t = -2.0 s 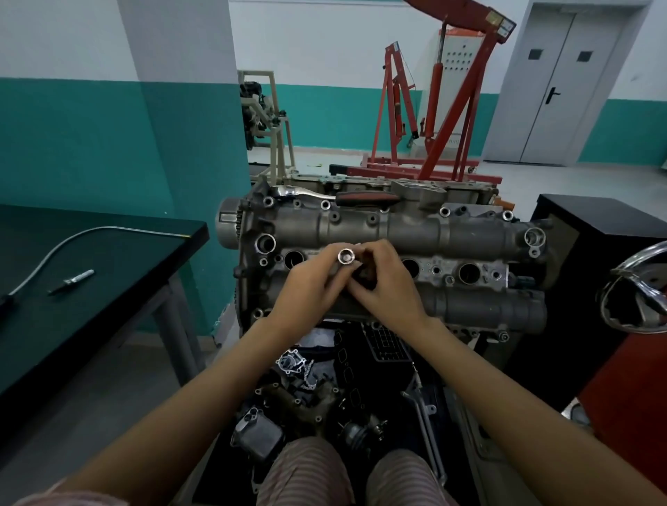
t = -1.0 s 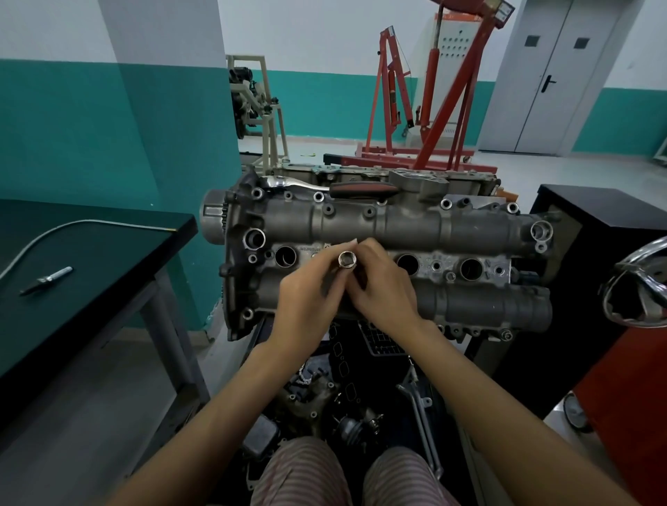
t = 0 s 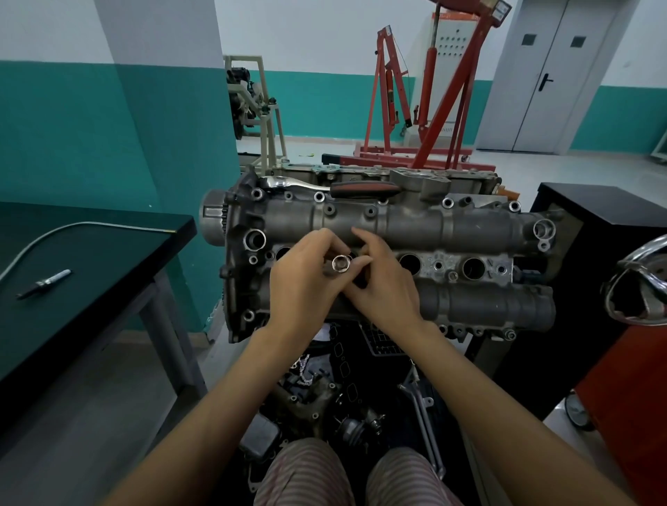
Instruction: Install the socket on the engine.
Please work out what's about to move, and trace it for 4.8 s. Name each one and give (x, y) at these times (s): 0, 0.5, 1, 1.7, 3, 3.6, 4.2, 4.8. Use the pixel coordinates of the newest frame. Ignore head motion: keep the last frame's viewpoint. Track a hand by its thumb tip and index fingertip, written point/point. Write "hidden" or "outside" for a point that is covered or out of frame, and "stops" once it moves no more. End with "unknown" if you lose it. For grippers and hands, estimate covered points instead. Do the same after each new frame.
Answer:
left hand: (368, 255)/(348, 253) (370, 255)/(343, 251) (370, 260)/(351, 242) (347, 264)/(350, 247) (356, 259)/(346, 254) (363, 265)/(355, 233) (357, 273)/(352, 235) (354, 265)/(355, 241)
right hand: (337, 269)/(348, 235) (339, 271)/(349, 242) (343, 269)/(351, 253) (349, 268)/(347, 248) (347, 266)/(345, 244) (344, 267)/(352, 262) stops

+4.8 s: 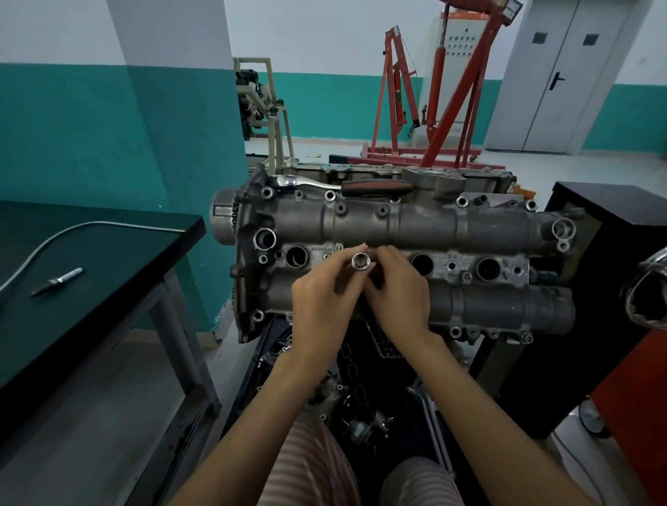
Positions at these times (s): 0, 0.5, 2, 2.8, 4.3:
left hand: (366, 265)/(368, 240) (372, 260)/(363, 258) (363, 265)/(364, 248) (362, 265)/(359, 255) (369, 265)/(370, 237)
right hand: (355, 265)/(362, 261) (350, 269)/(363, 249) (360, 267)/(354, 253) (359, 268)/(354, 249) (356, 269)/(355, 240)

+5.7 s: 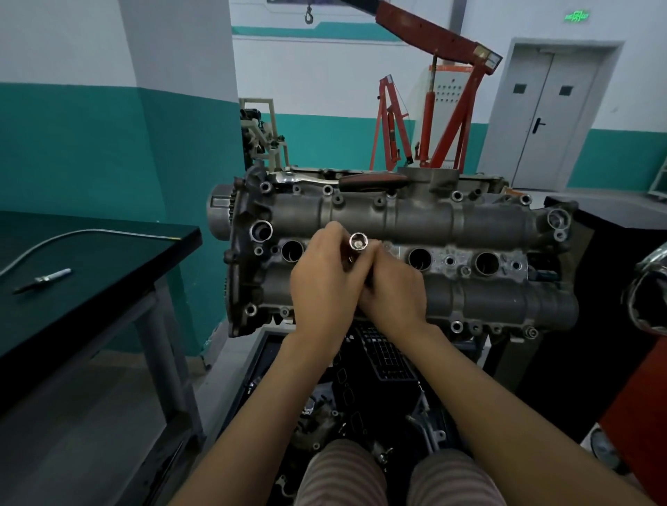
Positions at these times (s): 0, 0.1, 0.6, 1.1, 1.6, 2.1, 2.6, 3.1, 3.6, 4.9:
left hand: (373, 241)/(358, 254) (365, 249)/(369, 232) (366, 250)/(358, 250) (364, 247)/(349, 260) (363, 246)/(353, 255) (363, 240)/(355, 260) (360, 240)/(349, 255) (362, 243)/(352, 266) stops
right hand: (347, 266)/(355, 251) (348, 260)/(355, 240) (354, 257)/(354, 254) (348, 268)/(356, 244) (356, 249)/(362, 253) (357, 248)/(370, 262) (353, 256)/(361, 257) (349, 256)/(361, 259) (352, 256)/(358, 250) (355, 254)/(366, 268)

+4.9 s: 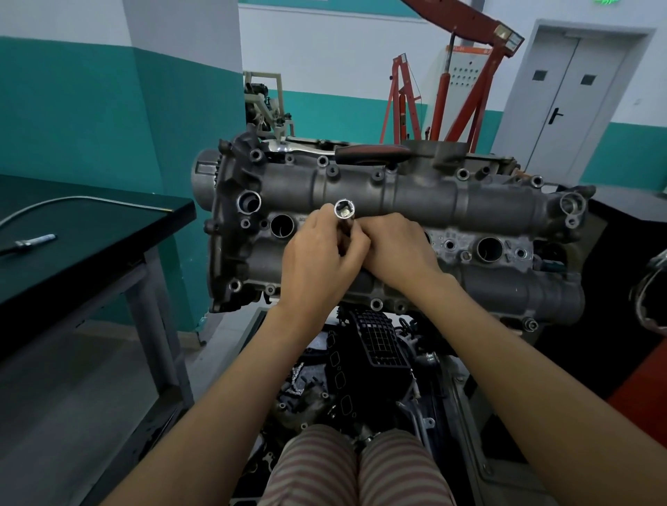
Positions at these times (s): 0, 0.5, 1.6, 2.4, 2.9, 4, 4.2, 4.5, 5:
left hand: (353, 223)/(343, 239) (356, 223)/(339, 243) (367, 217)/(341, 251) (356, 219)/(342, 246) (357, 219)/(342, 247) (354, 219)/(347, 236) (365, 217)/(341, 245) (353, 222)/(346, 235) (354, 225)/(342, 236)
right hand: (349, 232)/(360, 247) (346, 237)/(357, 234) (347, 234)/(356, 240) (343, 238)/(362, 225) (344, 235)/(362, 228) (342, 236)/(360, 229) (347, 234)/(359, 246) (344, 234)/(362, 229) (343, 235)/(358, 231)

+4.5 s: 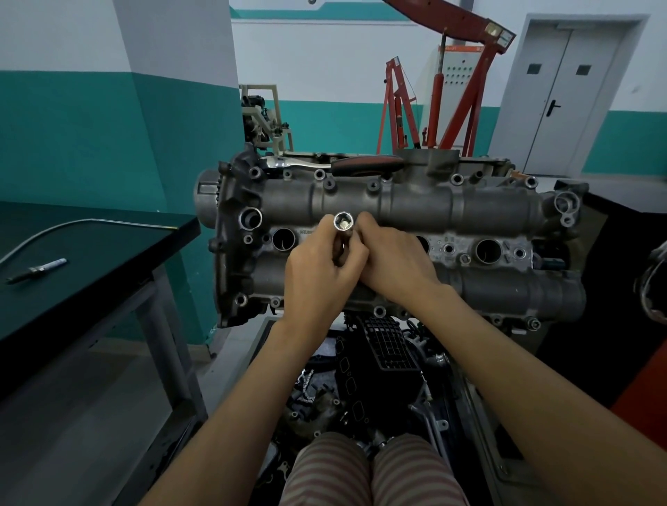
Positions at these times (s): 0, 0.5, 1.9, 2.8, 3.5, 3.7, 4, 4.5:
left hand: (351, 233)/(345, 246) (352, 236)/(341, 248) (359, 229)/(340, 261) (352, 234)/(344, 247) (354, 233)/(343, 256) (360, 225)/(342, 261) (357, 235)/(342, 248) (365, 226)/(342, 259)
right hand: (344, 245)/(361, 239) (343, 245)/(358, 241) (344, 246)/(356, 254) (343, 245)/(360, 239) (340, 250)/(354, 244) (344, 242)/(353, 256) (346, 244)/(354, 242) (351, 241)/(361, 261)

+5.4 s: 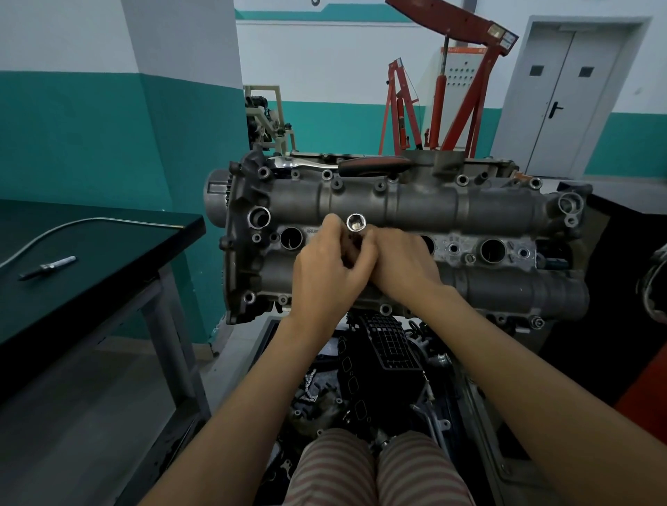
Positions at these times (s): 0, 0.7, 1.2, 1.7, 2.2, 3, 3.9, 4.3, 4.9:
left hand: (369, 232)/(347, 246) (362, 232)/(349, 245) (369, 232)/(350, 255) (374, 223)/(352, 253) (376, 223)/(351, 257) (361, 232)/(347, 242) (371, 225)/(349, 260) (363, 226)/(351, 256) (368, 221)/(345, 261)

